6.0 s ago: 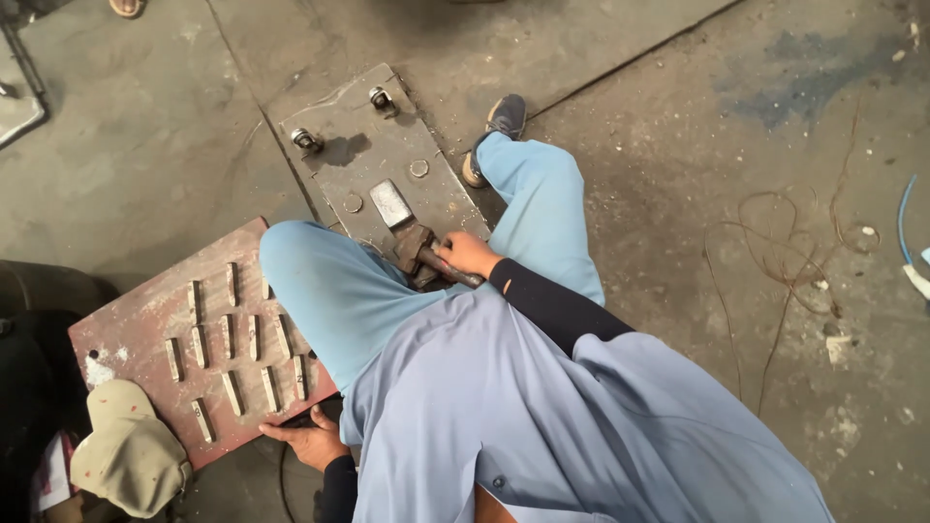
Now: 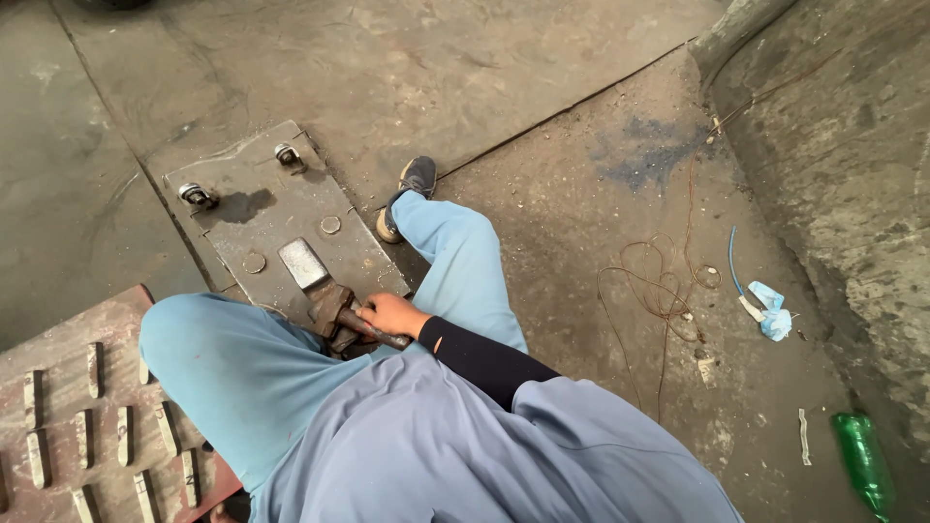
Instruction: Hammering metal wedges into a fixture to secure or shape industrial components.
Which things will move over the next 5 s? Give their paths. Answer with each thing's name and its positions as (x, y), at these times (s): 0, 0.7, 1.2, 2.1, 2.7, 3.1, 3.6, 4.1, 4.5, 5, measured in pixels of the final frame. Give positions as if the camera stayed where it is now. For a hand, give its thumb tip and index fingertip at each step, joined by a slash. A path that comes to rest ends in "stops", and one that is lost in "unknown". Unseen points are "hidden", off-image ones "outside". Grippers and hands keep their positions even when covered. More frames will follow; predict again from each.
short-handled sledge hammer: (350, 318) (354, 320) (361, 315) (372, 309) stops
left hand: (232, 471)/(141, 519) (225, 508)/outside (232, 505)/outside (247, 496)/outside stops
right hand: (357, 312)/(368, 311) (357, 311)/(370, 311) (367, 308)/(374, 305) stops

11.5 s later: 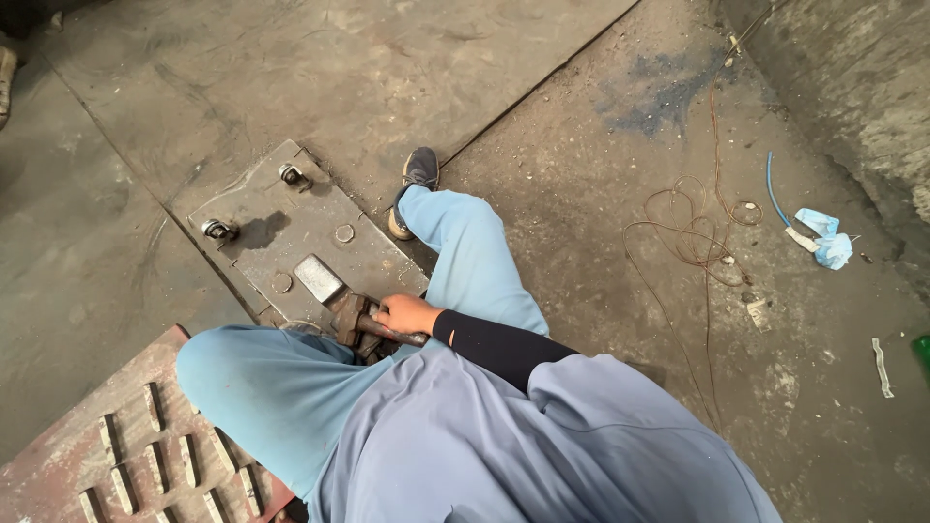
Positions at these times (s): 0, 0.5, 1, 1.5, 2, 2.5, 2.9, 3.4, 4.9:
short-handled sledge hammer: (368, 323) (366, 322) (368, 327) (375, 327) (385, 320) (389, 318) (388, 314) (390, 315) (374, 322)
right hand: (373, 318)/(385, 320) (372, 316)/(383, 317) (370, 321)/(380, 317) (375, 320)/(389, 316) (388, 313)/(398, 309) (389, 310)/(399, 305) (389, 308)/(400, 305) (392, 308)/(402, 307) (377, 311)/(390, 311)

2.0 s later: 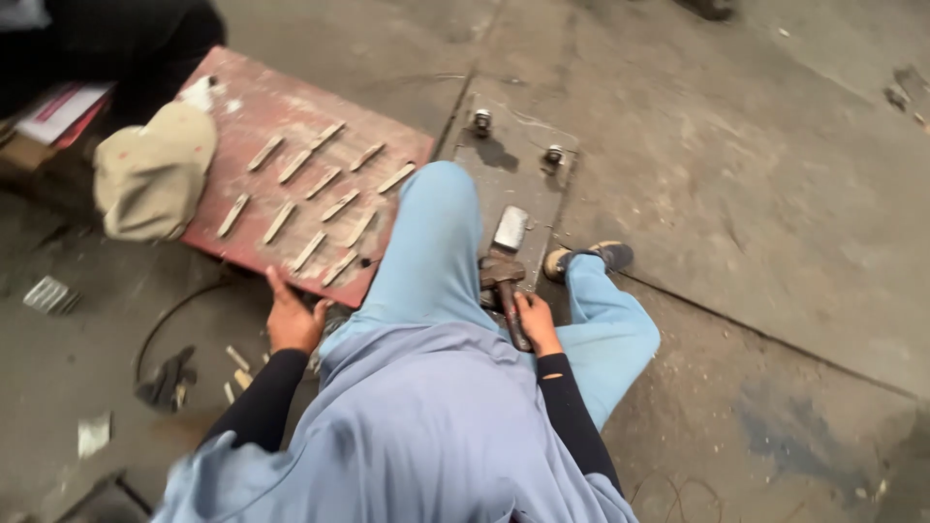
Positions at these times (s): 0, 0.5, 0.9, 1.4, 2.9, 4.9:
short-handled sledge hammer: (506, 292) (509, 294) (512, 292) (511, 294) (505, 285) (525, 287)
right hand: (516, 293)/(517, 298) (520, 293)/(521, 297) (522, 292)/(522, 298) (521, 294)/(521, 300) (519, 284)/(517, 293) (536, 289)/(532, 298)

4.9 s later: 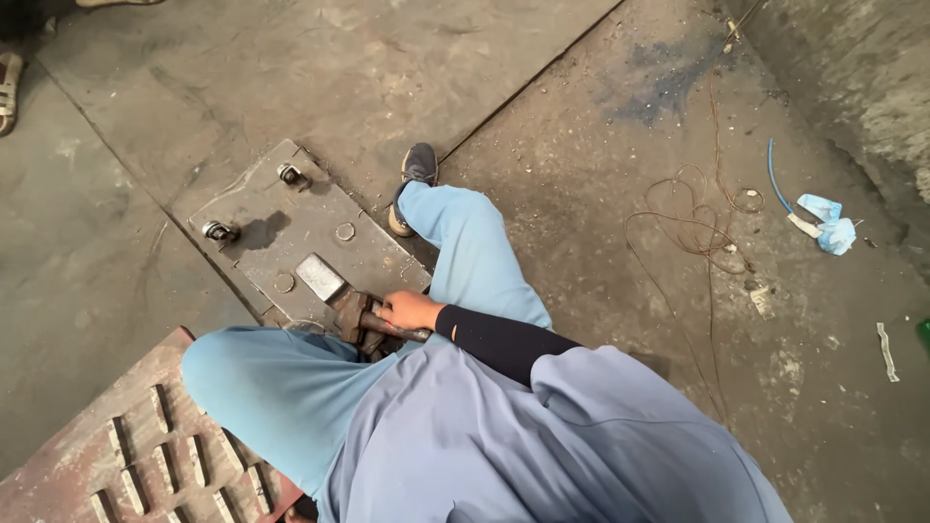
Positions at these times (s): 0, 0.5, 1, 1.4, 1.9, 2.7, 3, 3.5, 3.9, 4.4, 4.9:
short-handled sledge hammer: (371, 320) (370, 318) (370, 323) (377, 320) (390, 307) stops
right hand: (375, 312)/(388, 314) (375, 311)/(388, 314) (375, 319)/(383, 311) (379, 313)/(388, 308) (390, 300)/(399, 295) (387, 300)/(397, 297) (386, 298)/(397, 296) (386, 297)/(396, 293) (394, 295)/(403, 287) (389, 296)/(400, 292) (386, 296)/(397, 291)

